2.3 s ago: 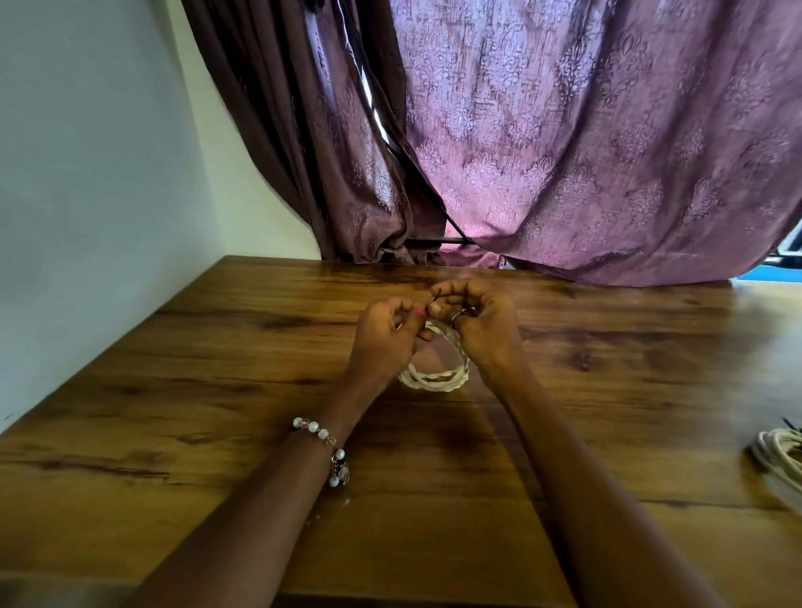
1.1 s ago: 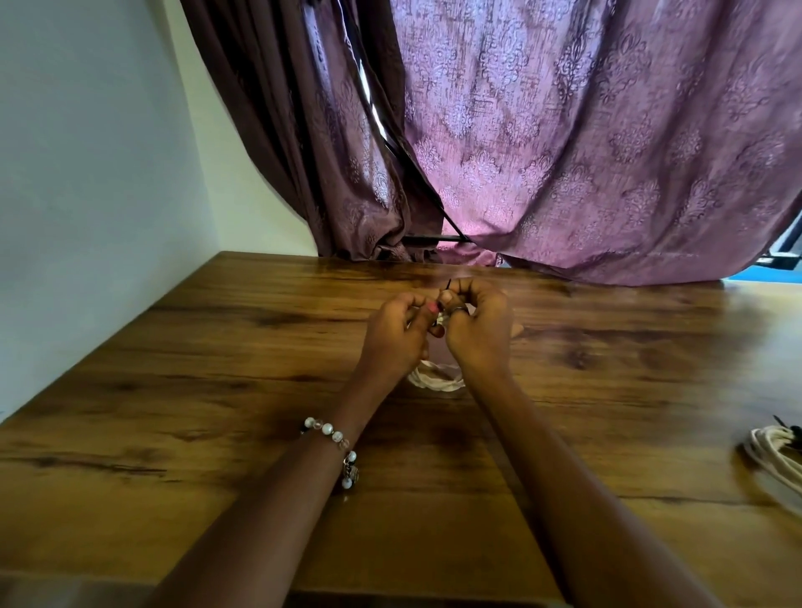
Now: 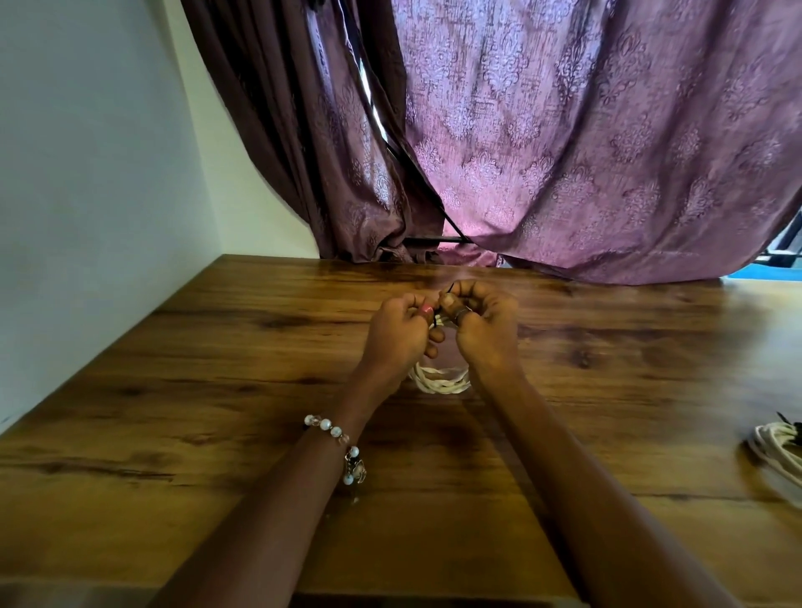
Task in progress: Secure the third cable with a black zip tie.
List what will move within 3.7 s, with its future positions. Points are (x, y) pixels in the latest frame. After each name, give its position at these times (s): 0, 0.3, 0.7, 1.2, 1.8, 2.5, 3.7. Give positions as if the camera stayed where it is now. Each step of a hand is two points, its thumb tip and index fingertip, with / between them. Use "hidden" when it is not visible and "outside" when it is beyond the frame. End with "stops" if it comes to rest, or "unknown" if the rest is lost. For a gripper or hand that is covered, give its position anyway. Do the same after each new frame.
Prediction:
twisted white cable coil: (440, 359) (436, 349) (433, 351) (420, 339) (438, 356) (444, 357) (453, 345)
black zip tie: (440, 307) (431, 303) (429, 307) (420, 305) (444, 307) (452, 307) (455, 297)
left hand: (425, 305)/(440, 309) (418, 298)/(435, 298) (414, 302)/(423, 306) (415, 294)/(418, 288) (436, 311)/(439, 315) (452, 321)/(450, 315) (445, 303)/(450, 300)
right hand: (446, 301)/(441, 296) (441, 299)/(438, 294) (438, 302)/(435, 297) (433, 312)/(424, 301) (452, 295)/(447, 296) (455, 299)/(453, 294) (464, 291)/(462, 284)

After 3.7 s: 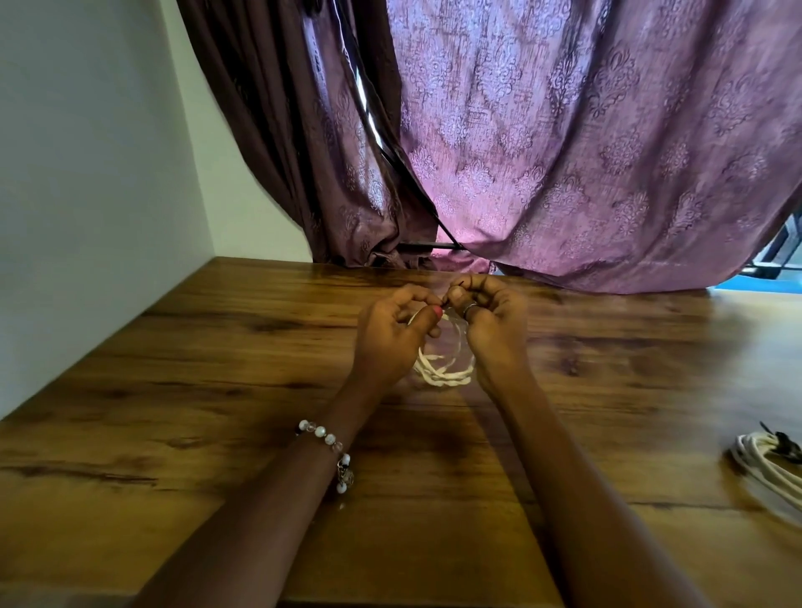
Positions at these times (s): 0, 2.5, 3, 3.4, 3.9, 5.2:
twisted white cable coil: (442, 351) (427, 363) (429, 370) (430, 373) (429, 373) (423, 372)
black zip tie: (445, 303) (424, 321) (429, 319) (434, 322) (440, 320) (426, 329)
left hand: (436, 309)/(440, 306) (428, 325)/(437, 310) (426, 334)/(431, 313) (433, 333)/(441, 324) (434, 327)/(442, 318) (416, 324)/(426, 315)
right hand: (454, 298)/(452, 291) (437, 329)/(419, 331) (437, 313)/(433, 316) (439, 314)/(436, 319) (453, 319)/(441, 317) (438, 328)/(430, 312)

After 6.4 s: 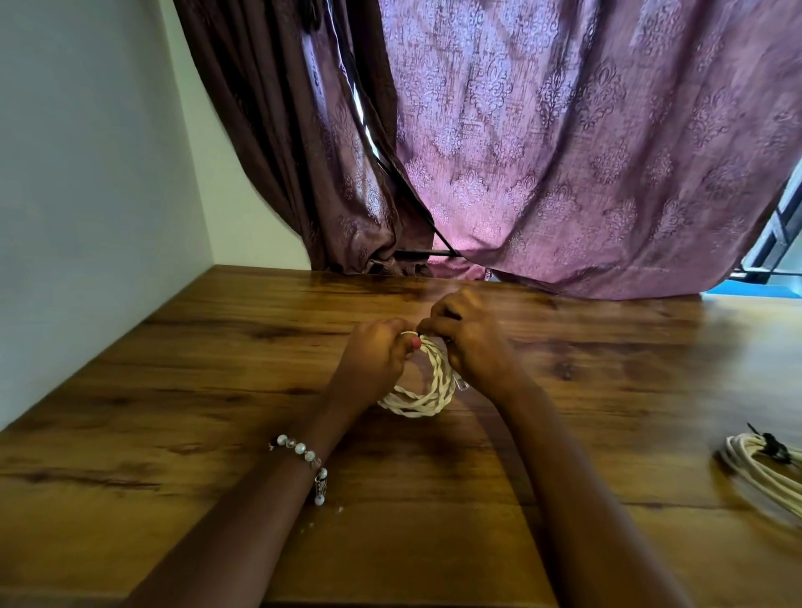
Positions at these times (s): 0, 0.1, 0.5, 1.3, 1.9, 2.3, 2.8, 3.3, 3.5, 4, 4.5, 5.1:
right hand: (426, 326)/(420, 329) (426, 327)/(419, 329) (427, 333)/(421, 332) (432, 332)/(424, 309) (436, 325)/(434, 306) (443, 319)/(432, 311) (432, 318)/(428, 311) (426, 317)/(426, 312) (424, 318)/(424, 314) (422, 329)/(425, 321) (430, 321)/(429, 319) (427, 319)/(428, 319)

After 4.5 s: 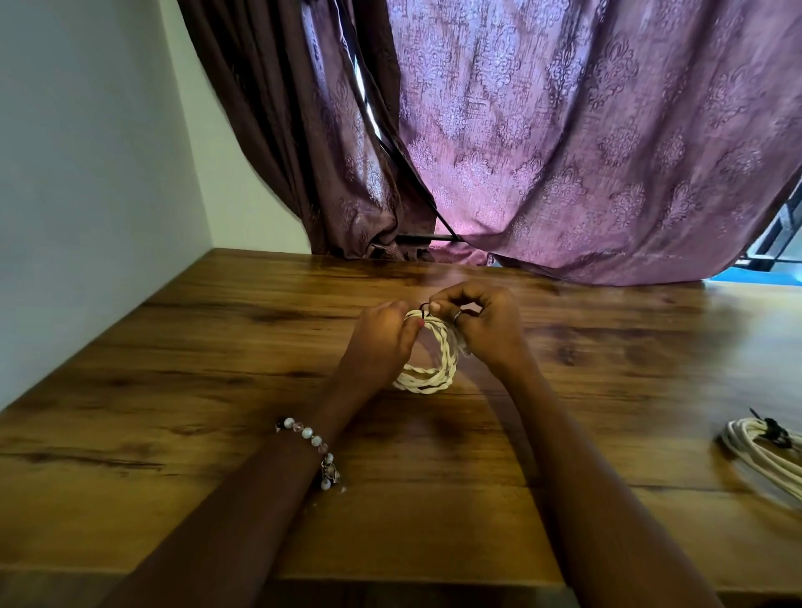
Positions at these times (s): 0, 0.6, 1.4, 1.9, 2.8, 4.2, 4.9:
left hand: (420, 312)/(417, 303) (417, 312)/(418, 299) (417, 312)/(419, 301) (420, 316)/(423, 301) (420, 323)/(428, 307) (419, 328)/(423, 314) (422, 330)/(425, 315)
right hand: (433, 305)/(432, 302) (430, 302)/(431, 302) (425, 316)/(431, 305) (440, 318)/(429, 305) (427, 314)/(426, 305) (422, 323)/(425, 307) (421, 320)/(422, 298)

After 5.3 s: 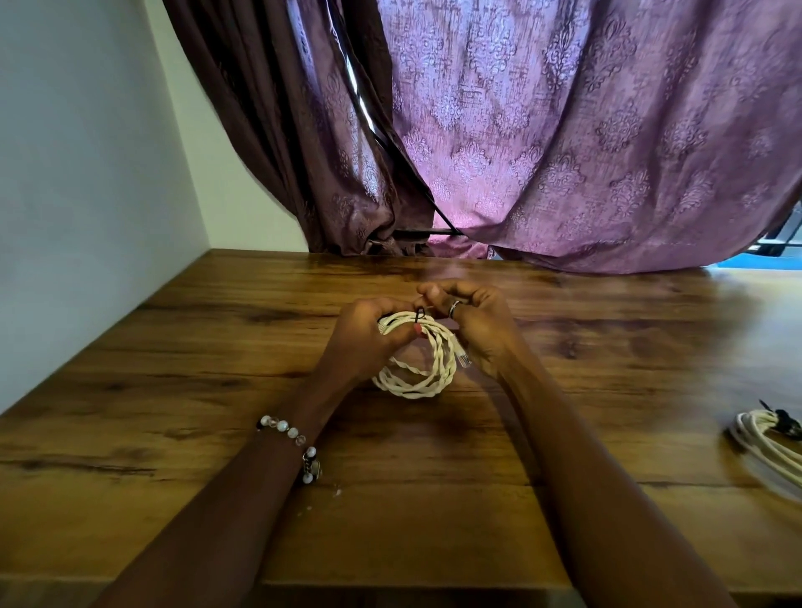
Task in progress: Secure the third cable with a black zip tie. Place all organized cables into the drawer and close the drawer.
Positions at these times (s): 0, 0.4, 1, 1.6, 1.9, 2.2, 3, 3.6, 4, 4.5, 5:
twisted white cable coil: (417, 356) (417, 355) (419, 356) (416, 360) (421, 356) (423, 354) (416, 348) (423, 334) (454, 363) (523, 394) (639, 404)
black zip tie: (419, 313) (418, 319) (424, 316) (419, 321) (421, 319) (422, 320) (416, 314) (406, 296) (439, 330) (502, 364) (617, 375)
smooth white cable coil: (769, 441) (769, 441) (769, 441) (769, 441) (769, 441) (769, 441) (769, 441) (769, 441) (769, 441) (760, 446) (749, 451)
left hand: (420, 325)/(420, 305) (423, 328)/(405, 265) (423, 328)/(411, 300) (409, 311)/(408, 299) (410, 309)/(412, 293) (423, 331)/(420, 297) (412, 315)/(412, 294) (409, 308)/(399, 291) (440, 367)/(436, 362) (509, 395)/(499, 389) (641, 401)/(598, 387)
right hand: (430, 293)/(421, 291) (416, 313)/(417, 307) (430, 317)/(424, 307) (424, 325)/(421, 309) (426, 317)/(428, 307) (425, 314)/(430, 313) (419, 317)/(419, 305) (439, 338)/(436, 322) (474, 359)/(476, 356) (792, 406)/outside outside

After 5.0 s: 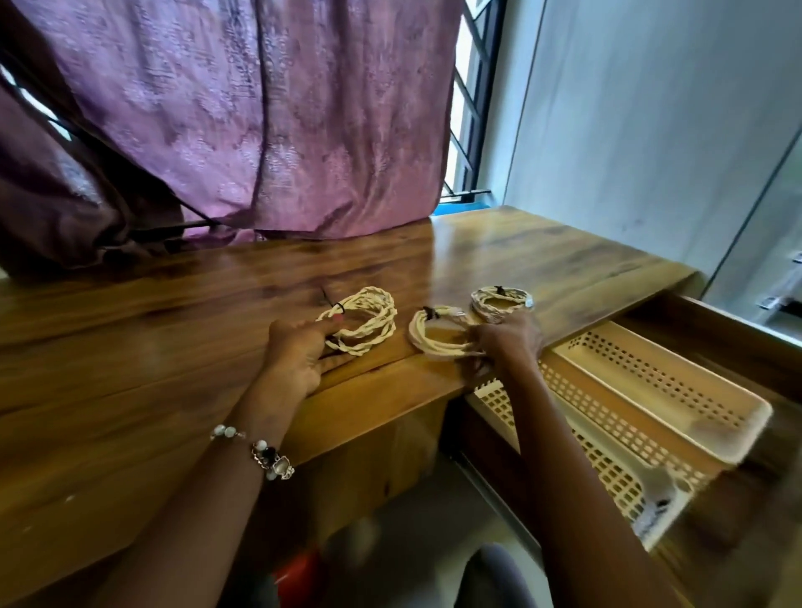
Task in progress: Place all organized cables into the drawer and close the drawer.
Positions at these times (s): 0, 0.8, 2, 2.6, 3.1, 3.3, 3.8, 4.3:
twisted white cable coil: (360, 321) (635, 331) (623, 375) stops
black zip tie: (337, 305) (620, 307) hidden hidden hidden hidden hidden hidden
smooth white cable coil: (446, 331) (695, 410) hidden (697, 434) stops
small white cable coil: (501, 302) (501, 302) (501, 302) (532, 305) (574, 445) (571, 460) (577, 463) hidden
wooden drawer: (633, 445) (633, 445) (633, 445) (633, 445) (633, 445) (633, 445) (632, 445) (606, 408)
left hand: (352, 317)/(331, 319) (618, 320)/(603, 316) (484, 255)/(469, 269) (508, 298)/(506, 296) (548, 429)/(540, 412) (566, 444)/(549, 419) (604, 409)/(598, 387) (570, 376)/(558, 348)
right hand: (465, 327)/(481, 332) (719, 395)/(731, 392) (556, 275)/(564, 295) (565, 313)/(564, 307) (607, 467)/(601, 467) (603, 471)/(603, 467) (744, 522)/(788, 532) (668, 442)/(678, 464)

